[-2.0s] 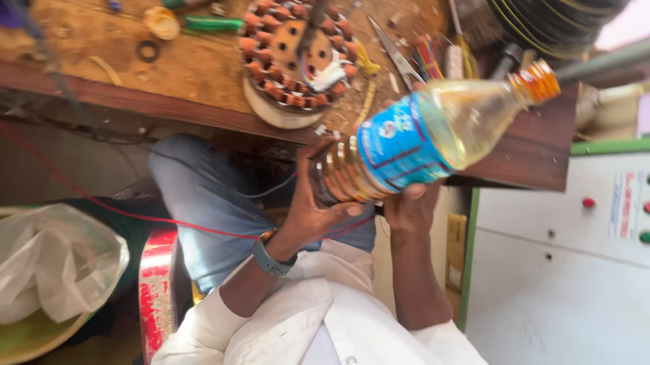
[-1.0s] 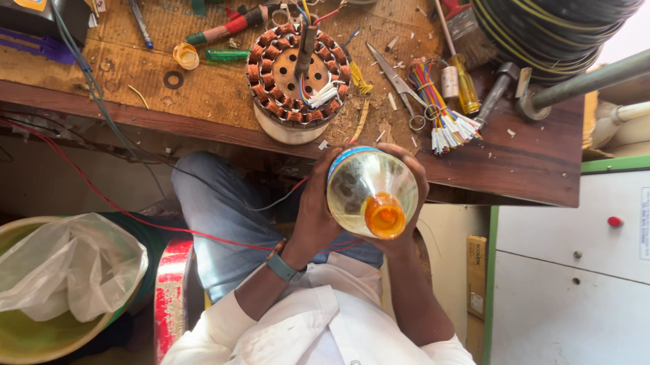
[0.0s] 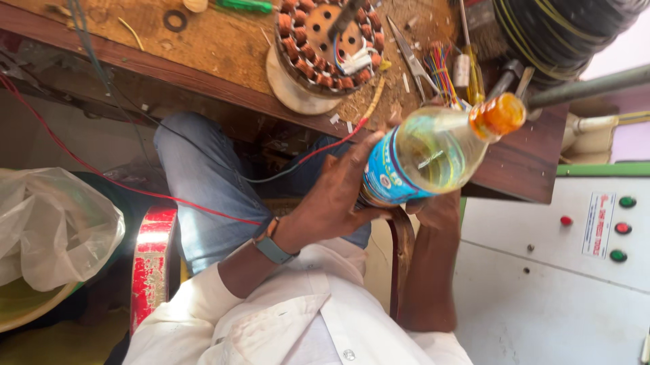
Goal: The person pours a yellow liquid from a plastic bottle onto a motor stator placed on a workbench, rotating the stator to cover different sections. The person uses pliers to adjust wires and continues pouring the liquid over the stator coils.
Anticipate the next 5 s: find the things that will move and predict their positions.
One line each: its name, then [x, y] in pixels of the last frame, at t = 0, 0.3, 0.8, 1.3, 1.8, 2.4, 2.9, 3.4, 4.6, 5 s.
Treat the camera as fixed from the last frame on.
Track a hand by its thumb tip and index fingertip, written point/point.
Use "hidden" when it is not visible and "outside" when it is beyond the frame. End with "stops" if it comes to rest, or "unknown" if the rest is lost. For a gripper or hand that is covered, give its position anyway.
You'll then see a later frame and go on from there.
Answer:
plastic bottle with blue label: [427, 157] [462, 132] [478, 36] [480, 32] [485, 31] [500, 13] [476, 40] [476, 40] [466, 47] [461, 31]
left hand: [390, 219]/[377, 133] [356, 229]/[368, 174] [315, 230]/[319, 213] [302, 216]/[307, 201] [299, 212]/[305, 198] [301, 212]/[307, 197] [298, 216]/[306, 200] [308, 208]/[314, 187] [335, 88]/[291, 52] [339, 86]/[297, 47]
right hand: [435, 151]/[421, 113] [437, 178]/[486, 81] [472, 86]/outside [469, 70]/outside [474, 71]/outside [480, 76]/outside [474, 79]/outside [461, 78]/outside [452, 88]/[446, 8] [445, 82]/outside

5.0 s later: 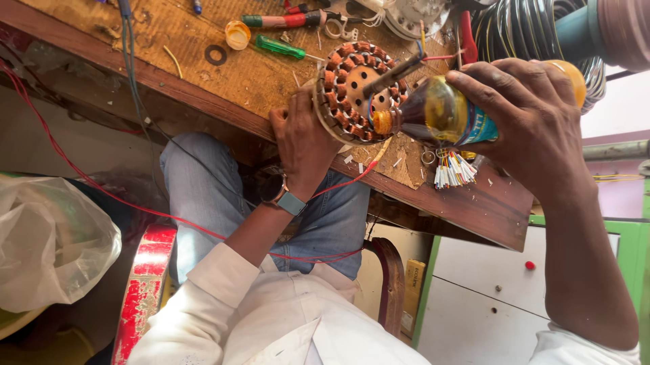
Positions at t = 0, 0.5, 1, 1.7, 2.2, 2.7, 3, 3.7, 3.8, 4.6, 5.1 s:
plastic bottle with blue label: [475, 106] [480, 108] [503, 109] [568, 136] [580, 113] [505, 70] [455, 47] [463, 2] [468, 2] [492, 58] [475, 106]
left hand: [353, 129]/[320, 91] [354, 125]/[331, 94] [332, 130]/[336, 76] [333, 135]/[324, 87] [340, 126]/[329, 84] [355, 134]/[327, 90] [333, 133]/[323, 88] [332, 136]/[331, 100] [333, 136]/[331, 97] [331, 137]/[327, 108] [331, 135]/[337, 94]
right hand: [455, 143]/[454, 79] [466, 141]/[463, 76] [477, 162]/[529, 77] [568, 171]/[624, 109] [565, 137]/[634, 93] [474, 120]/[535, 38] [442, 96]/[462, 0] [463, 54]/outside [463, 56]/outside [476, 104]/[461, 27] [462, 146]/[454, 71]

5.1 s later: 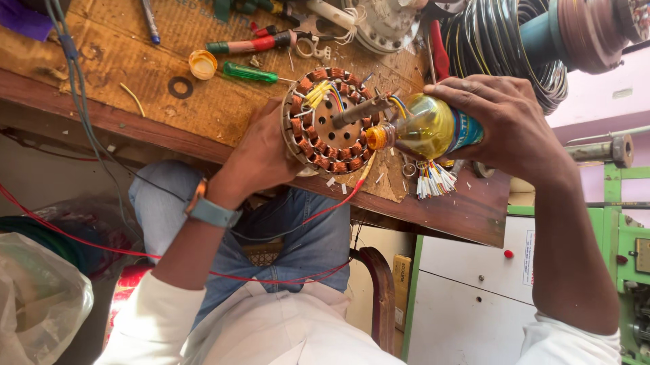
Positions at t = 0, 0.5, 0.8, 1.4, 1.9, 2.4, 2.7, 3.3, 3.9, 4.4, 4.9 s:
plastic bottle with blue label: [452, 124] [454, 134] [450, 139] [458, 133] [453, 131] [443, 144] [438, 137] [459, 138] [460, 117] [453, 88] [437, 66]
left hand: [312, 158]/[314, 117] [322, 156]/[302, 125] [315, 159]/[299, 114] [325, 154]/[293, 114] [312, 149]/[298, 109] [309, 152]/[291, 117] [311, 156]/[294, 121] [313, 158]/[299, 122] [309, 163]/[294, 116] [308, 163]/[295, 117] [312, 153]/[296, 109]
right hand: [442, 162]/[430, 91] [440, 167]/[431, 100] [435, 172]/[429, 104] [438, 169]/[428, 103] [442, 163]/[421, 104] [422, 183]/[418, 113] [428, 167]/[413, 103] [444, 177]/[439, 103] [438, 145]/[442, 89] [428, 126]/[435, 59] [417, 105]/[414, 33]

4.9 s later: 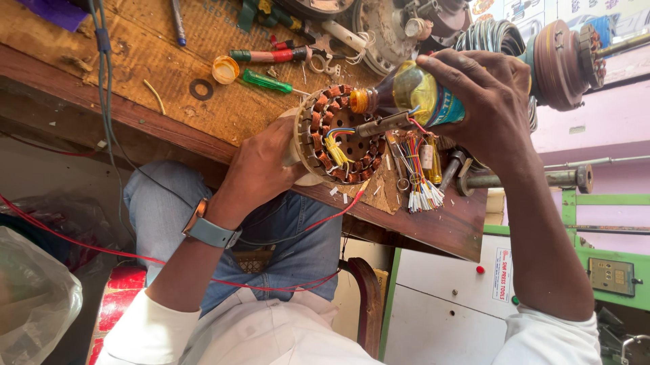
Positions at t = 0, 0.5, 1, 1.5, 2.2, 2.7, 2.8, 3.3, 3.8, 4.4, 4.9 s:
plastic bottle with blue label: [439, 93] [428, 77] [429, 73] [434, 72] [417, 54] [410, 38] [415, 36] [426, 49] [433, 74] [446, 111] [448, 138]
motor stator with copper coils: [340, 135] [343, 133] [347, 130] [346, 126] [340, 125] [342, 126] [342, 125] [340, 126] [334, 127] [331, 126] [329, 126]
left hand: [317, 163]/[305, 120] [342, 160]/[307, 119] [322, 162]/[316, 117] [340, 152]/[315, 116] [326, 154]/[326, 100] [327, 156]/[324, 106] [327, 158]/[324, 107] [325, 158]/[327, 105] [321, 157]/[322, 103] [316, 156]/[318, 106] [317, 157]/[318, 110]
right hand: [417, 125]/[422, 62] [417, 120]/[404, 51] [422, 116]/[405, 52] [420, 112]/[426, 32] [403, 101]/[390, 19] [406, 88]/[379, 8] [408, 81]/[383, 7] [413, 91]/[404, 13] [422, 114]/[413, 33] [441, 149]/[432, 74] [445, 175]/[430, 104]

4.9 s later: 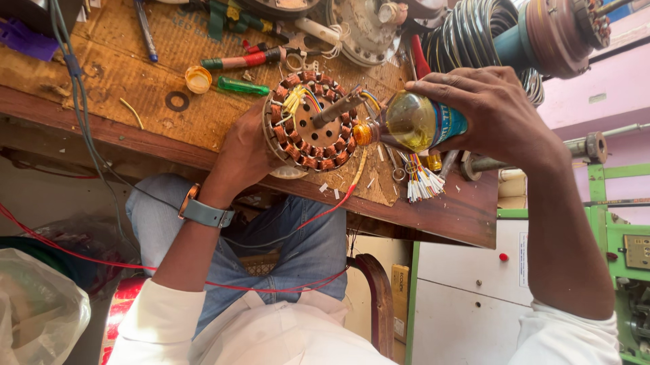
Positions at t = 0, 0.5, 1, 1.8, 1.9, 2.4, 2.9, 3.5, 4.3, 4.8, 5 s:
plastic bottle with blue label: [435, 120] [428, 134] [423, 137] [414, 137] [414, 138] [429, 142] [433, 130] [428, 110] [409, 83] [395, 60] [388, 54]
left hand: [303, 154]/[297, 106] [310, 156]/[302, 106] [310, 149]/[294, 122] [307, 152]/[291, 122] [306, 154]/[291, 123] [305, 159]/[291, 124] [301, 159]/[287, 127] [297, 166]/[283, 131] [290, 169]/[277, 131] [298, 167]/[283, 126] [300, 167]/[284, 124]
right hand: [438, 159]/[410, 86] [431, 175]/[395, 102] [432, 182]/[393, 102] [433, 190]/[384, 105] [431, 186]/[384, 107] [436, 184]/[408, 111] [426, 160]/[417, 99] [422, 146]/[420, 80] [406, 116]/[399, 47] [395, 100]/[379, 20] [388, 94]/[370, 12]

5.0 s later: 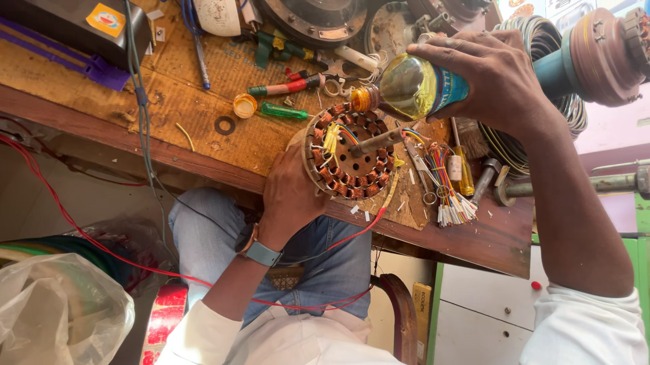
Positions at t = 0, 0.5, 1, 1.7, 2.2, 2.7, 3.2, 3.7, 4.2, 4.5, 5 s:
plastic bottle with blue label: [429, 85] [414, 75] [436, 97] [466, 190] [435, 176] [445, 180] [465, 181] [471, 149] [468, 156] [461, 179] [458, 182]
motor stator with copper coils: [348, 151] [353, 154] [351, 152] [340, 136] [352, 133] [361, 135] [353, 137] [345, 139] [345, 139] [347, 137] [353, 135]
left hand: [333, 188]/[320, 148] [334, 188]/[327, 151] [338, 187]/[335, 140] [337, 167]/[309, 135] [347, 169]/[314, 138] [353, 171]/[323, 135] [348, 172]/[315, 139] [338, 171]/[310, 143] [339, 170]/[309, 142] [342, 171]/[312, 141] [345, 173]/[316, 141]
right hand: [426, 122]/[413, 46] [422, 114]/[386, 41] [435, 138]/[423, 58] [453, 231]/[461, 148] [430, 223]/[420, 130] [443, 231]/[424, 137] [468, 231]/[458, 140] [463, 196]/[458, 112] [459, 201]/[461, 120] [454, 224]/[453, 142] [448, 223]/[447, 148]

